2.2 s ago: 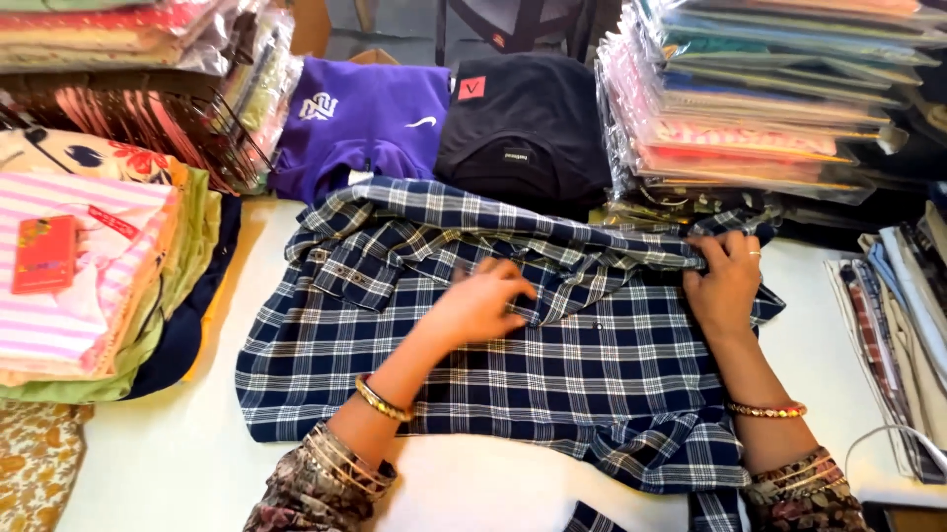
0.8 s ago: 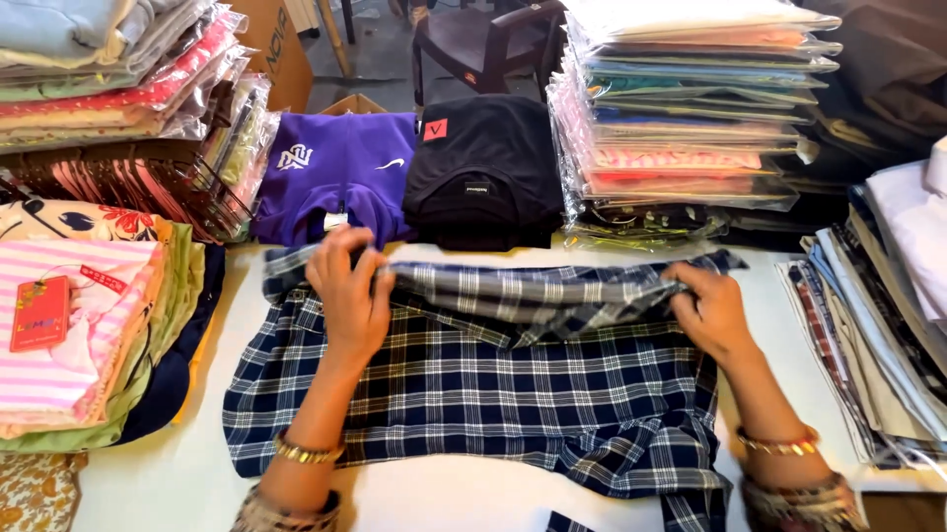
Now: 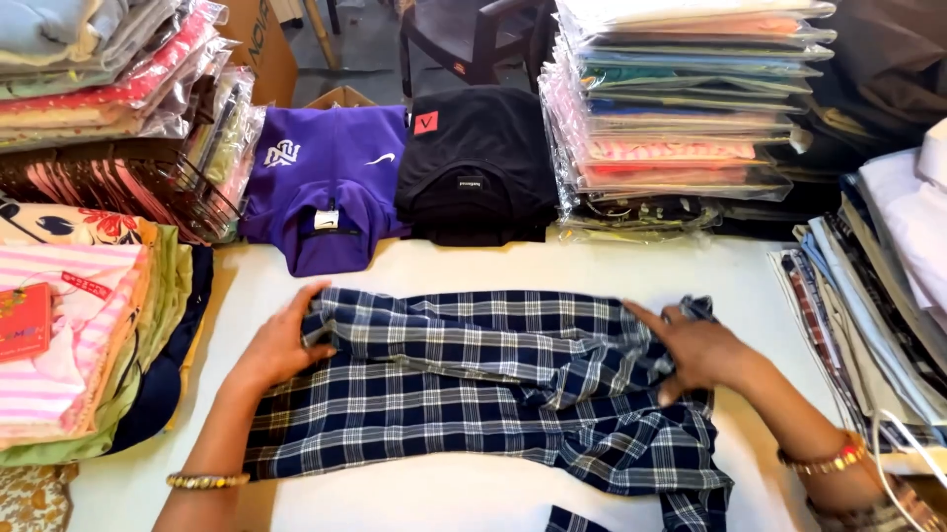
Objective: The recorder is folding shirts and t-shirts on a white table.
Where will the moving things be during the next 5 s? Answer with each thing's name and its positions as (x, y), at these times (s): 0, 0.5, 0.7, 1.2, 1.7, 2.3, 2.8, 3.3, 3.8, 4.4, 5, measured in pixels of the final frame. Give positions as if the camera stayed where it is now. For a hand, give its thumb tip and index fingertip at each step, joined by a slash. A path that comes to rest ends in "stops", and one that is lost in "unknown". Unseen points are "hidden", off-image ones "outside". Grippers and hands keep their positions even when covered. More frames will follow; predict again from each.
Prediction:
navy and white plaid shirt: (488, 377) (497, 199) (491, 173) (439, 355) (437, 156) (491, 322) (478, 399) (479, 385) (490, 341) (476, 357) (470, 355)
left hand: (329, 357)/(322, 282) (263, 203)/(265, 144) (238, 185)/(235, 115) (263, 318)/(298, 255) (222, 166)/(201, 78) (231, 368)/(248, 347) (305, 327)/(330, 295) (324, 317)/(334, 305) (347, 230)/(358, 203) (300, 410)/(276, 351) (214, 509)/(224, 479)
right hand: (666, 403)/(626, 301) (736, 199)/(748, 167) (747, 205)/(763, 151) (575, 489)/(523, 469) (667, 232)/(630, 179) (767, 358)/(738, 321) (600, 264)/(601, 237) (604, 248)/(612, 224) (625, 251)/(629, 213) (700, 490)/(654, 427) (761, 455)/(740, 430)

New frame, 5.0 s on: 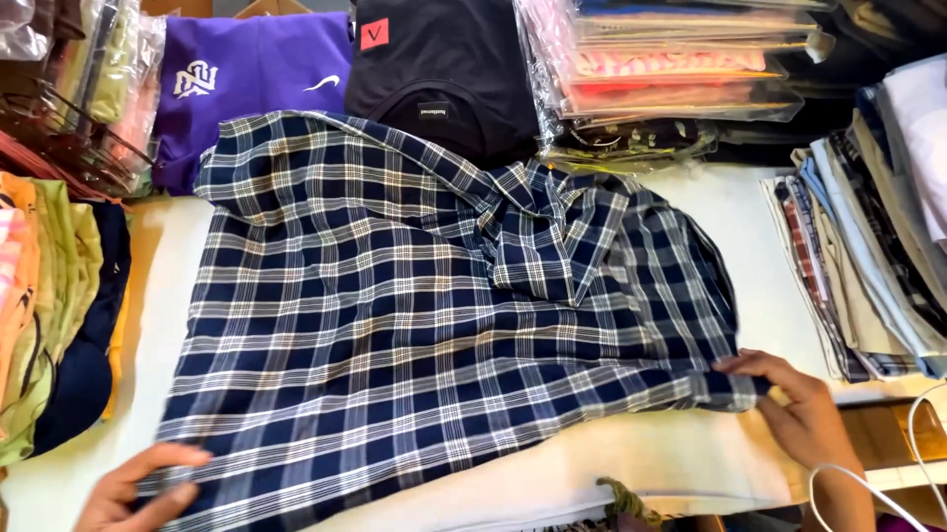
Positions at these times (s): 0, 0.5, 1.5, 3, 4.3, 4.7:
navy and white plaid shirt: (451, 310) (437, 276) (451, 264) (455, 278) (448, 304) (430, 305)
left hand: (188, 488)/(194, 457) (132, 439)/(129, 366) (423, 350)/(452, 317) (354, 316)/(326, 262) (376, 378)/(386, 351) (320, 373)/(322, 312)
right hand: (751, 393)/(733, 372) (735, 321)/(735, 303) (592, 357)/(575, 353) (737, 286)/(728, 265) (794, 212)/(777, 160) (696, 330)/(682, 276)

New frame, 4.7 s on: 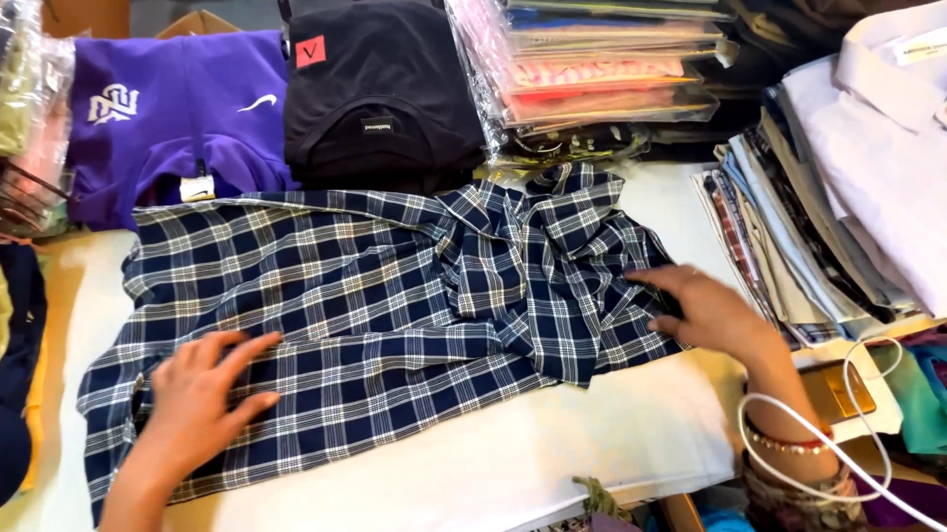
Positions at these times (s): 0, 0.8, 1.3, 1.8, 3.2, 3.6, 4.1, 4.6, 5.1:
navy and white plaid shirt: (392, 318) (395, 318) (393, 318) (412, 326) (414, 319) (421, 321) (425, 316) (428, 326) (413, 323)
left hand: (282, 399)/(280, 336) (183, 388)/(152, 371) (492, 312)/(502, 294) (613, 139)/(600, 126) (229, 285)/(136, 214) (230, 327)/(209, 282) (229, 431)/(262, 388) (170, 356)/(102, 317) (101, 392)/(105, 364)
right hand: (649, 318)/(631, 269) (663, 326)/(665, 311) (615, 387)/(623, 379) (605, 397)/(602, 368) (612, 303)/(611, 286) (615, 302)/(618, 285) (615, 304)/(616, 286) (629, 305)/(630, 283) (663, 338)/(647, 307)

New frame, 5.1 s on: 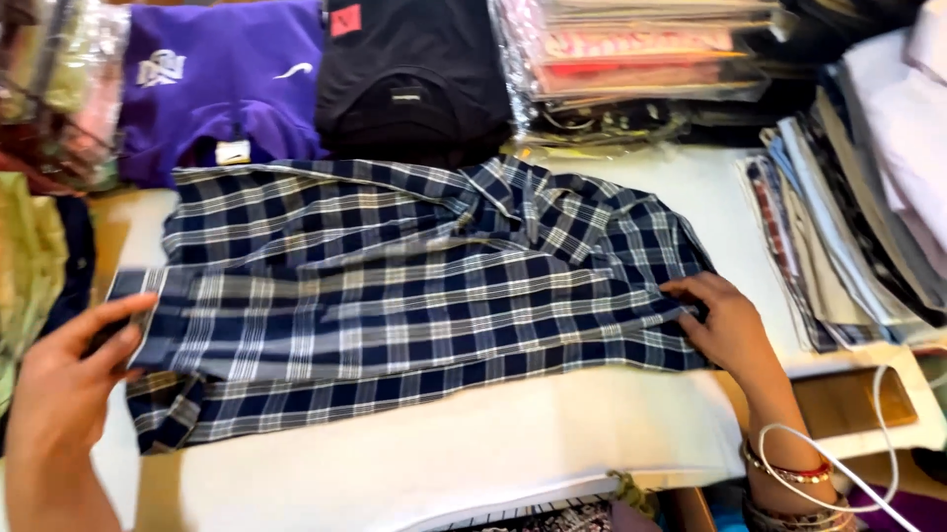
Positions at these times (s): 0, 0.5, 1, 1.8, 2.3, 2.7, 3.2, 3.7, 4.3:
navy and white plaid shirt: (429, 288) (412, 284) (417, 285) (444, 292) (449, 275) (436, 295) (431, 296) (424, 298) (424, 287)
left hand: (139, 331)/(143, 306) (174, 394)/(135, 382) (167, 402)/(128, 364) (182, 380)/(196, 354) (185, 410)/(196, 396) (175, 426)/(182, 419) (397, 285)/(413, 229) (495, 229)/(482, 174) (533, 308)/(546, 252)
right hand: (683, 321)/(668, 287) (682, 350)/(705, 293) (695, 363)/(705, 319) (710, 339)/(691, 330) (710, 326)/(684, 324) (701, 351)/(684, 339) (625, 264)/(581, 216) (543, 246)/(507, 223) (584, 137)/(590, 102)

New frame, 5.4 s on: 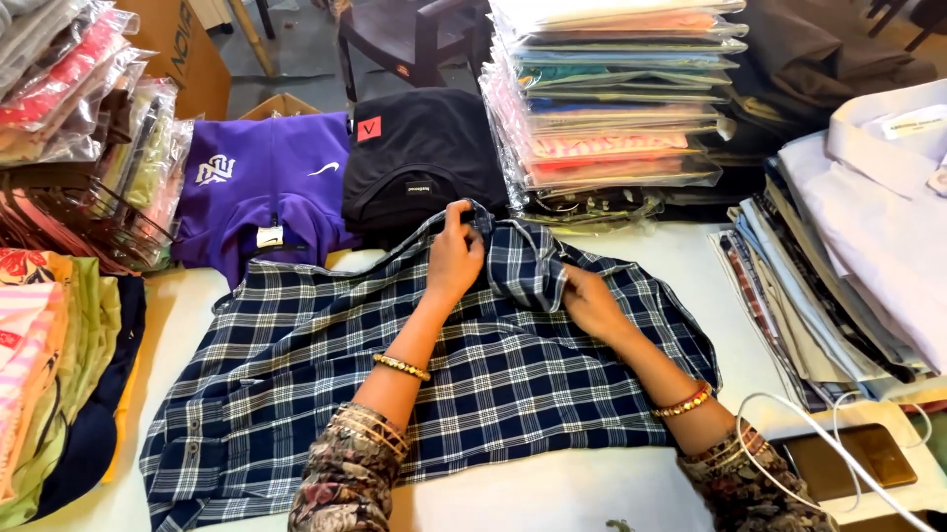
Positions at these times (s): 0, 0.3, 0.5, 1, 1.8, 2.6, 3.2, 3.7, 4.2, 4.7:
navy and white plaid shirt: (436, 369) (439, 365) (443, 364) (445, 362) (442, 365) (444, 349) (441, 353) (432, 382) stops
left hand: (482, 242)/(468, 205) (489, 246)/(506, 212) (491, 219)/(503, 201) (493, 176)/(515, 168) (494, 258)/(522, 221) (241, 248)/(238, 249) (212, 268)/(222, 259) (187, 350)/(207, 332) (246, 386)/(281, 334) (242, 358)/(264, 348)
right hand: (558, 293)/(539, 268) (556, 280)/(557, 263) (562, 250)/(567, 227) (556, 238)/(567, 210) (589, 227)/(591, 221) (579, 249)/(596, 233) (603, 242)/(610, 227) (653, 310)/(644, 286) (481, 362)/(474, 311) (580, 295)/(567, 273)

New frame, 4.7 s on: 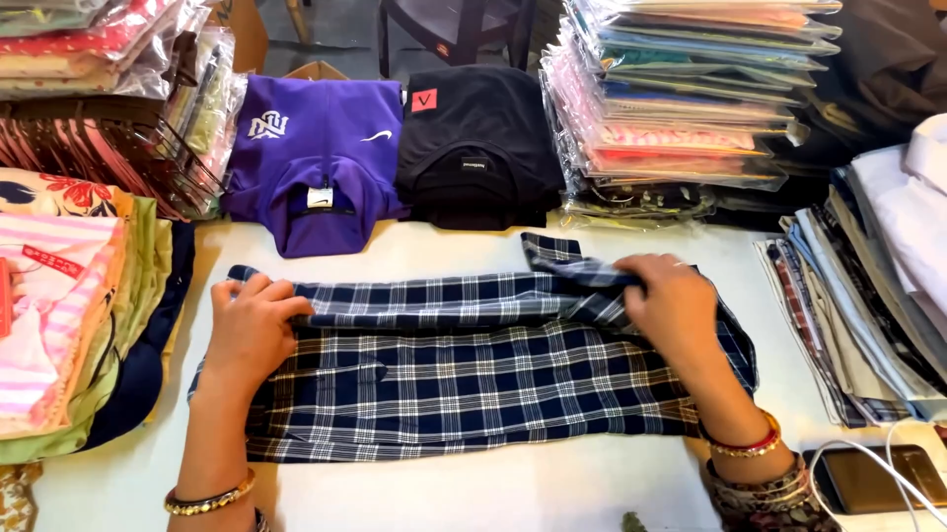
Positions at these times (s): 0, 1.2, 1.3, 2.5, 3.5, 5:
navy and white plaid shirt: (473, 362) (460, 371) (465, 371) (473, 369) (486, 369) (467, 340)
left hand: (285, 319)/(307, 312) (547, 496)/(589, 379) (535, 510)/(584, 423) (570, 416)/(579, 407) (354, 278)/(366, 260) outside/(605, 507)
right hand: (632, 287)/(620, 264) (677, 332)/(649, 303) (678, 324)/(656, 304) (694, 341)/(665, 324) (694, 315)/(682, 292) (631, 305)/(636, 268)

